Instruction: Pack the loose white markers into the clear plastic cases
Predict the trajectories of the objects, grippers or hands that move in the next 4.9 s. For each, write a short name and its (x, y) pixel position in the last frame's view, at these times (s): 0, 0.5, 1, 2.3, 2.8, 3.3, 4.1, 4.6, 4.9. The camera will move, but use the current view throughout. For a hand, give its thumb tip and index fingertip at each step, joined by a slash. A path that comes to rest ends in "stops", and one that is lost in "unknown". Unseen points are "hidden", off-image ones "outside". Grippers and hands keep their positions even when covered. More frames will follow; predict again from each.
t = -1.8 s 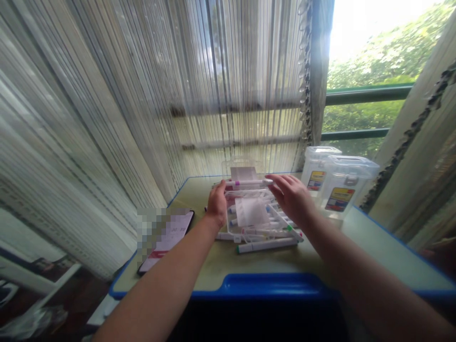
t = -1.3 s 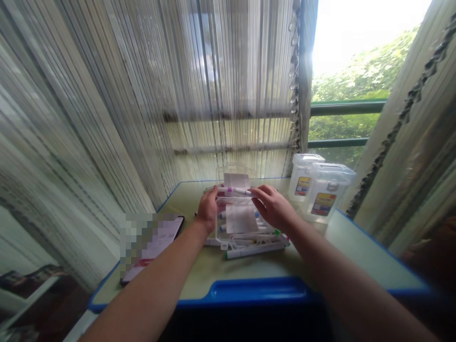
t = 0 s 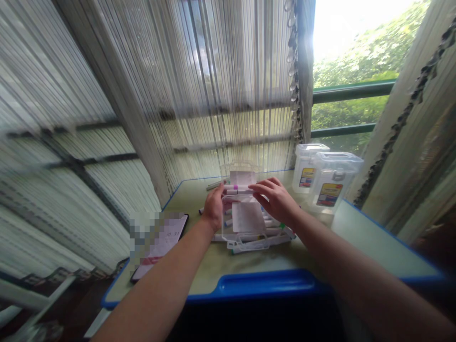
clear plastic marker case: (245, 201) (244, 199) (245, 198) (248, 198) (248, 195) (252, 192) (249, 198) stops
white marker with purple band: (242, 188) (242, 186) (243, 184) stops
left hand: (224, 183)/(231, 188) (223, 182)/(231, 186) (226, 184)/(231, 185) (233, 189)/(237, 186) (235, 187)/(237, 185) (240, 190)/(239, 186) (232, 185)/(237, 188) stops
right hand: (254, 194)/(246, 190) (258, 187)/(255, 182) (257, 186)/(258, 188) (260, 184)/(262, 184) (261, 184)/(262, 183) (263, 182)/(263, 179) (263, 185)/(264, 188) (262, 189)/(261, 188) (261, 189)/(262, 188)

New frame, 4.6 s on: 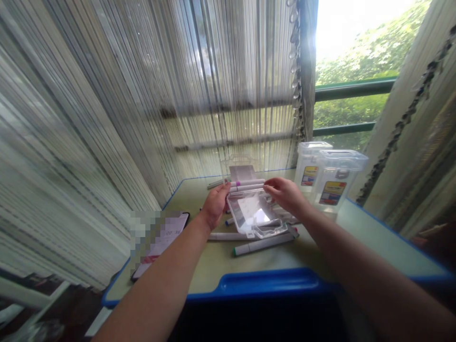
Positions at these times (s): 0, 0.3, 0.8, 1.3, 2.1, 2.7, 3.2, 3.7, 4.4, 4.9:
left hand: (234, 183)/(238, 185) (230, 182)/(241, 182) (234, 185)/(240, 183) (232, 180)/(238, 184) (229, 181)/(236, 185) (222, 179)/(232, 184) (224, 179)/(233, 184) (226, 179)/(232, 184) (225, 177)/(234, 181) (238, 186)/(240, 186)

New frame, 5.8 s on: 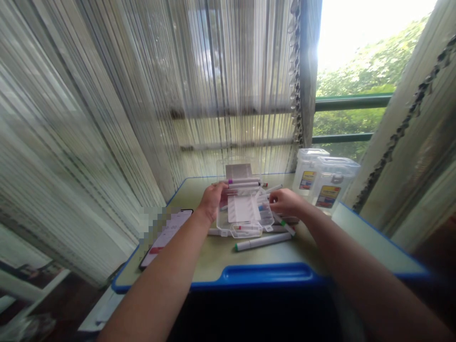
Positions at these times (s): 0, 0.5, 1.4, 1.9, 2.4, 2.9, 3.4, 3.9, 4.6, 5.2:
clear plastic marker case: (242, 195) (244, 198) (248, 199) (247, 199) (245, 200) (230, 187) (230, 188) (234, 193) (242, 201) (241, 201)
white marker with purple band: (242, 181) (243, 185) (248, 186) (247, 185) (245, 186) (226, 176) (226, 177) (230, 181) (243, 189) (241, 188)
white marker with green band: (281, 220) (279, 219) (278, 216) (277, 216) (276, 217) (277, 217) (277, 217) (284, 193) (273, 180) (267, 181)
left hand: (229, 185)/(229, 185) (229, 190)/(231, 189) (234, 186)/(236, 187) (232, 180)/(235, 187) (229, 184)/(233, 185) (209, 178)/(217, 179) (210, 181)/(217, 181) (215, 182)/(219, 182) (228, 184)/(233, 188) (227, 186)/(232, 188)
right hand: (266, 207)/(272, 208) (267, 202)/(274, 208) (269, 197)/(276, 206) (269, 197)/(274, 206) (268, 198)/(275, 207) (270, 198)/(275, 207) (270, 198)/(276, 207) (286, 178)/(286, 185) (286, 167)/(282, 176) (278, 174)/(279, 177)

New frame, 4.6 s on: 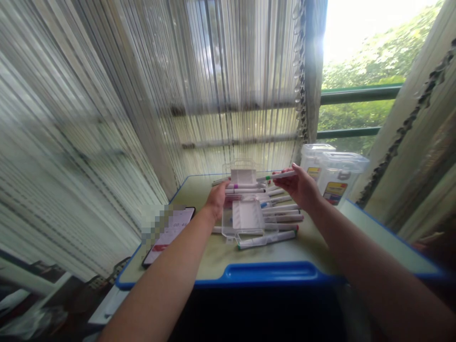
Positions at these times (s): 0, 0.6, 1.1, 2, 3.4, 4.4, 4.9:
white marker with green band: (276, 177) (270, 177) (261, 178) (254, 183) stops
right hand: (289, 163)/(286, 173) (281, 170)/(283, 173) (275, 176)/(273, 176) (268, 185)/(266, 181) (269, 182)/(267, 181) (268, 184)/(278, 180) (267, 184)/(266, 179)

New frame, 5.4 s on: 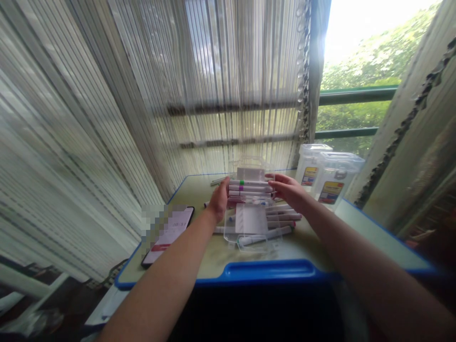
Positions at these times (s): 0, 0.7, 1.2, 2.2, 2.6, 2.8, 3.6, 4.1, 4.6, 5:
left hand: (229, 177)/(242, 182) (236, 181)/(241, 186) (240, 180)/(237, 186) (232, 180)/(231, 185) stops
right hand: (267, 183)/(265, 177) (267, 183)/(265, 178) (266, 183)/(262, 180) (259, 204)/(251, 201) (258, 203)/(250, 198) (260, 202)/(251, 198) (268, 182)/(272, 179) (280, 169)/(277, 172) unknown

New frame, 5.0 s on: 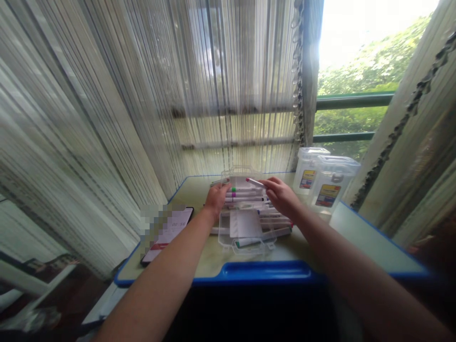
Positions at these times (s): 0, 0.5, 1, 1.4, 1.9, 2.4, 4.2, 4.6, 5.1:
white marker with pink-red tip: (261, 185) (256, 186) (266, 177) (270, 175) (261, 184) (257, 187) (249, 186) stops
right hand: (266, 189)/(256, 183) (267, 189)/(259, 188) (268, 183)/(263, 177) (272, 182)/(265, 173) (263, 188)/(260, 184) (259, 192)/(256, 186) (264, 190)/(260, 190) (261, 189)/(258, 189) (264, 185)/(265, 174)

